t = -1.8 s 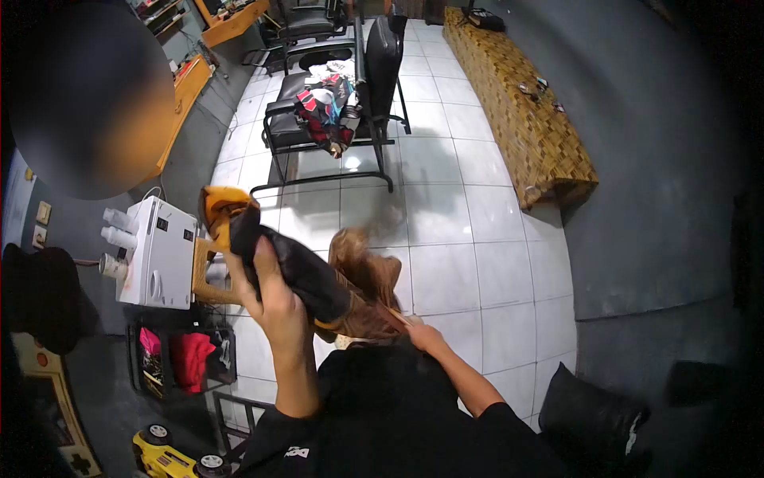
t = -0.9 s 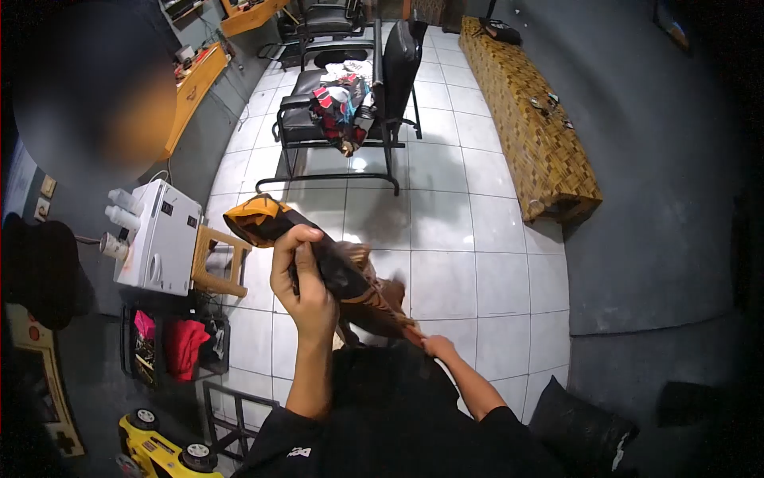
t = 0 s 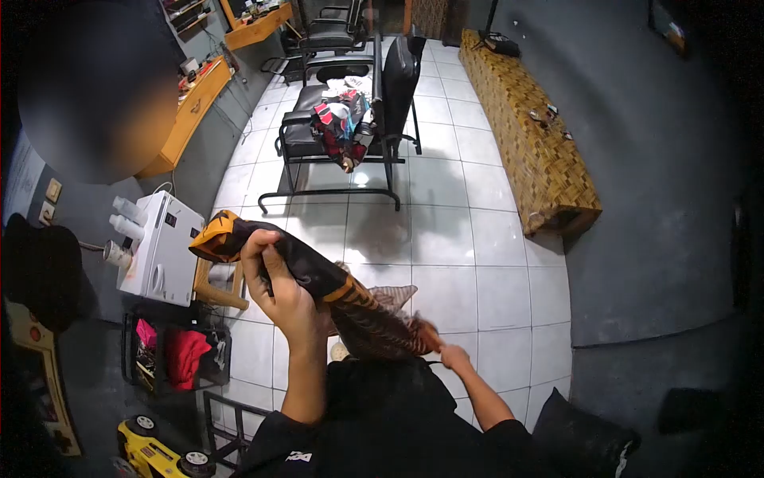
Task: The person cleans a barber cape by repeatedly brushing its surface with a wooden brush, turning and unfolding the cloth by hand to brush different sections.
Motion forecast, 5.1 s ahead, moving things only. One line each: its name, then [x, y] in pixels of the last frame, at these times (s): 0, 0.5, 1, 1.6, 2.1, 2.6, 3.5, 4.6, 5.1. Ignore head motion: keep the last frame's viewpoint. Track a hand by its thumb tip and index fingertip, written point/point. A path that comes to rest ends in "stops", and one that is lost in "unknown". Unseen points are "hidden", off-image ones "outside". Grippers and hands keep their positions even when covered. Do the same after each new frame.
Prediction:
black and orange patterned barber cape: [334, 287] [346, 273] [342, 280] [315, 295] [361, 266] [360, 281] [374, 271] [400, 326] [366, 297]
wooden hand brush: [430, 337] [367, 311] [411, 272] [415, 342] [367, 267] [417, 288] [434, 268] [426, 272] [425, 319]
left hand: [264, 244]/[269, 235] [298, 242]/[303, 234] [262, 251]/[259, 234] [224, 260]/[218, 249] [343, 243]/[357, 242] [323, 223]/[324, 207] [372, 243]/[370, 215] [388, 313]/[418, 296] [329, 246]/[338, 243]
right hand: [440, 351]/[442, 353] [379, 330]/[380, 324] [425, 298]/[423, 309] [426, 353]/[429, 353] [376, 309]/[371, 312] [429, 313]/[426, 323] [444, 300]/[437, 316] [452, 313]/[432, 323] [437, 336]/[438, 350]

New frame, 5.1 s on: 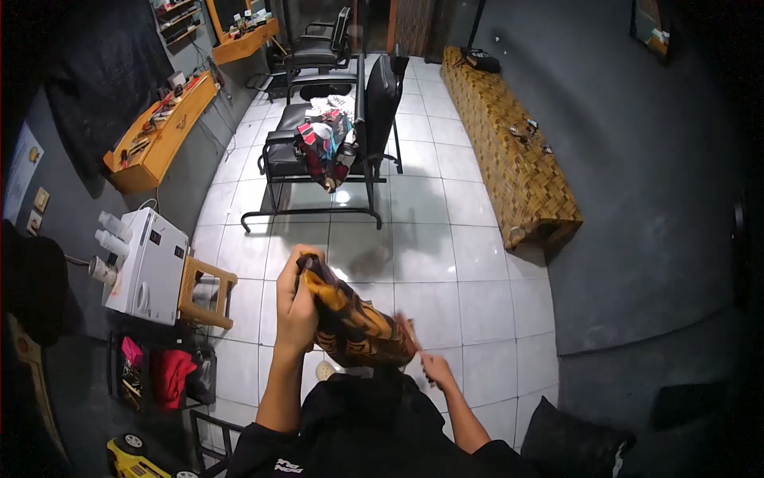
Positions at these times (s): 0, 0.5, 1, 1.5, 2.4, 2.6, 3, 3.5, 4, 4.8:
black and orange patterned barber cape: [352, 320] [349, 313] [362, 321] [329, 336] [356, 334] [385, 329] [363, 353] [363, 332] [310, 349] [310, 350]
wooden hand brush: [409, 337] [347, 326] [403, 291] [402, 364] [418, 355] [401, 305] [365, 362] [387, 273] [393, 363] [394, 363]
left hand: [315, 272]/[324, 269] [322, 269]/[301, 285] [308, 294]/[303, 300] [216, 305]/[232, 316] [254, 337]/[259, 322] [317, 358]/[313, 333] [242, 377]/[256, 343] [262, 375]/[277, 345] [196, 318]/[216, 322] [232, 319]/[252, 320]
right hand: [422, 353]/[423, 366] [376, 350]/[382, 352] [417, 324]/[410, 339] [410, 369]/[416, 373] [423, 363]/[429, 368] [424, 329]/[422, 346] [381, 365]/[392, 362] [412, 306]/[410, 329] [399, 367]/[409, 370] [396, 363]/[408, 371]

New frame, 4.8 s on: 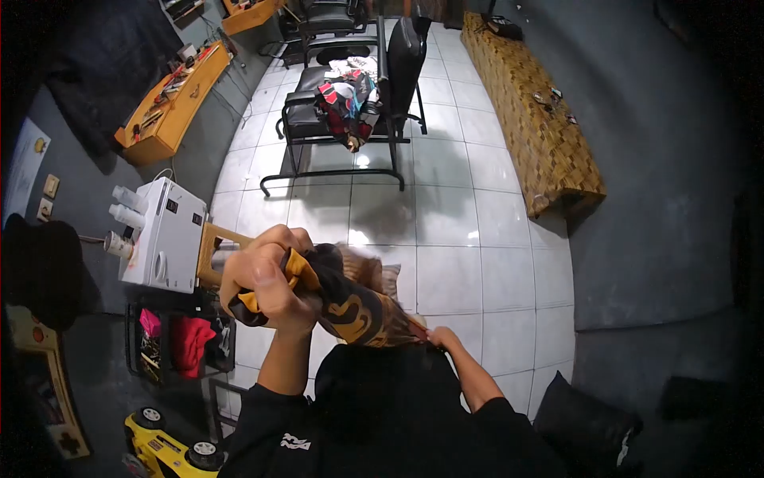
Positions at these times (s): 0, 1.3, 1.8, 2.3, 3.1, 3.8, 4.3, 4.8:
black and orange patterned barber cape: [349, 301] [374, 242] [338, 264] [350, 263] [370, 249] [395, 262] [361, 269] [382, 261]
wooden hand brush: [418, 326] [434, 241] [422, 296] [376, 290] [388, 274] [426, 220] [426, 309] [409, 290]
left hand: [259, 266]/[281, 270] [393, 251]/[360, 219] [317, 243]/[268, 202] [338, 243]/[303, 207] [366, 230]/[353, 211] [373, 232]/[377, 211] [319, 208]/[302, 214] [377, 212]/[347, 214]
right hand: [421, 326]/[432, 334] [429, 295]/[427, 312] [430, 313]/[436, 323] [383, 305]/[384, 303] [389, 296]/[387, 309] [423, 280]/[420, 296] [437, 320]/[442, 328] [401, 306]/[396, 297]

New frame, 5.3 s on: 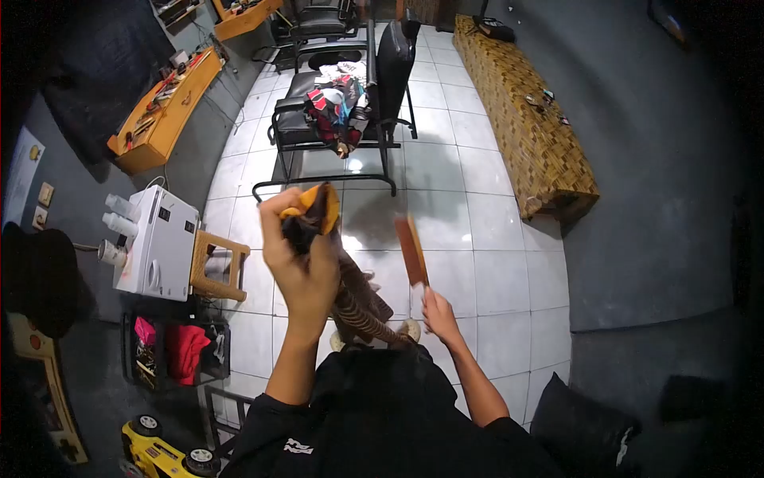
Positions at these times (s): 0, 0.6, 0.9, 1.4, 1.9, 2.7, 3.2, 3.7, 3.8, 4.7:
black and orange patterned barber cape: [349, 287] [330, 275] [374, 258] [343, 255] [371, 254] [397, 256] [370, 288] [356, 259] [347, 268] [331, 265]
wooden hand brush: [412, 253] [421, 329] [423, 232] [413, 335] [400, 251] [408, 241] [413, 301] [378, 295] [394, 308] [413, 325]
left hand: [319, 226]/[308, 207] [275, 247]/[250, 242] [366, 265]/[339, 240] [330, 255]/[299, 233] [368, 251]/[373, 211] [381, 252]/[397, 226] [336, 245]/[338, 227] [343, 227]/[344, 215] [323, 226]/[323, 218] [277, 215]/[279, 197]
right hand: [429, 291]/[423, 306] [430, 331]/[436, 340] [428, 282]/[419, 302] [425, 340]/[429, 343] [398, 302]/[392, 312] [410, 293]/[405, 309] [429, 321]/[430, 328] [394, 308]/[395, 308] [413, 323]/[419, 327] [424, 333]/[430, 337]

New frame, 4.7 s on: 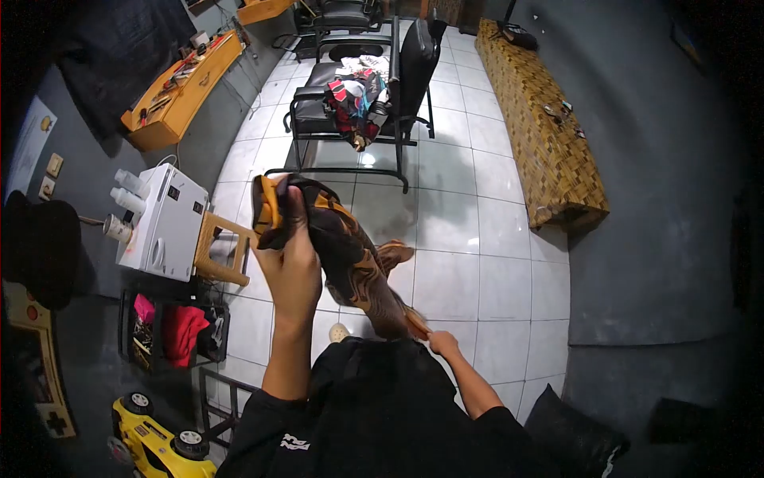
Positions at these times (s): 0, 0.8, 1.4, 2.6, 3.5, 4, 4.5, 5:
black and orange patterned barber cape: [350, 257] [362, 260] [414, 261] [354, 274] [338, 270] [322, 262] [343, 262] [315, 263]
wooden hand brush: [415, 324] [414, 331] [402, 280] [421, 312] [411, 276] [379, 307] [395, 224] [403, 316]
left hand: [298, 201]/[302, 183] [336, 208]/[344, 204] [392, 249]/[412, 220] [320, 212]/[309, 189] [291, 211]/[297, 203] [275, 202]/[280, 179] [340, 235]/[315, 188] [275, 218]/[253, 190]
right hand: [426, 333]/[431, 338] [422, 334]/[430, 342] [407, 302]/[404, 309] [431, 324]/[434, 336] [423, 302]/[424, 316] [389, 320]/[396, 324] [399, 284]/[389, 304] [412, 327]/[416, 328]

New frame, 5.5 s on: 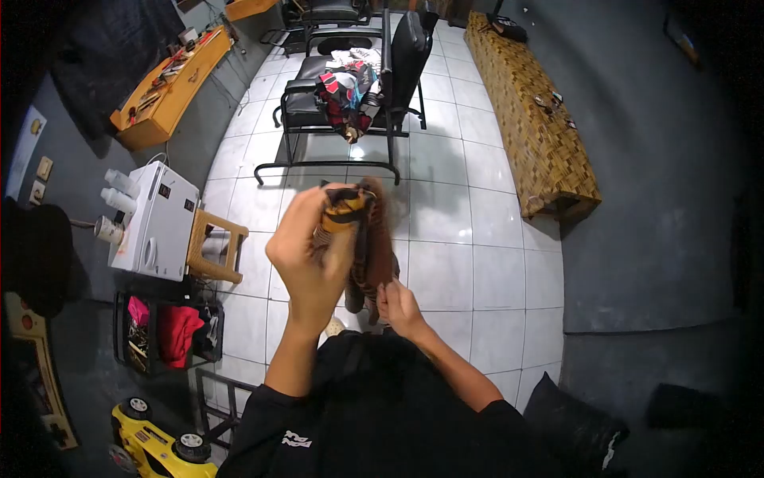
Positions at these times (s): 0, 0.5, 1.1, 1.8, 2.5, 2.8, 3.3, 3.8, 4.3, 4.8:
black and orange patterned barber cape: [358, 239] [354, 257] [361, 254] [366, 243] [384, 236] [359, 243] [389, 225] [356, 253] [363, 265] [361, 283]
wooden hand brush: [378, 239] [404, 246] [410, 314] [390, 282] [397, 273] [411, 318] [380, 179] [411, 270] [404, 214] [379, 217]
left hand: [346, 214]/[344, 196] [316, 205]/[303, 175] [329, 195]/[315, 170] [329, 182]/[337, 170] [413, 217]/[394, 202] [311, 184]/[323, 175] [349, 222]/[365, 214] [299, 216]/[317, 205] [359, 259]/[355, 238] [345, 273]/[357, 250]
right hand: [386, 286]/[380, 300] [421, 283]/[419, 296] [417, 320]/[422, 326] [407, 310]/[411, 313] [398, 287]/[394, 293] [421, 322]/[425, 330] [379, 283]/[369, 280] [419, 296]/[423, 300] [392, 269]/[390, 256] [385, 269]/[383, 268]

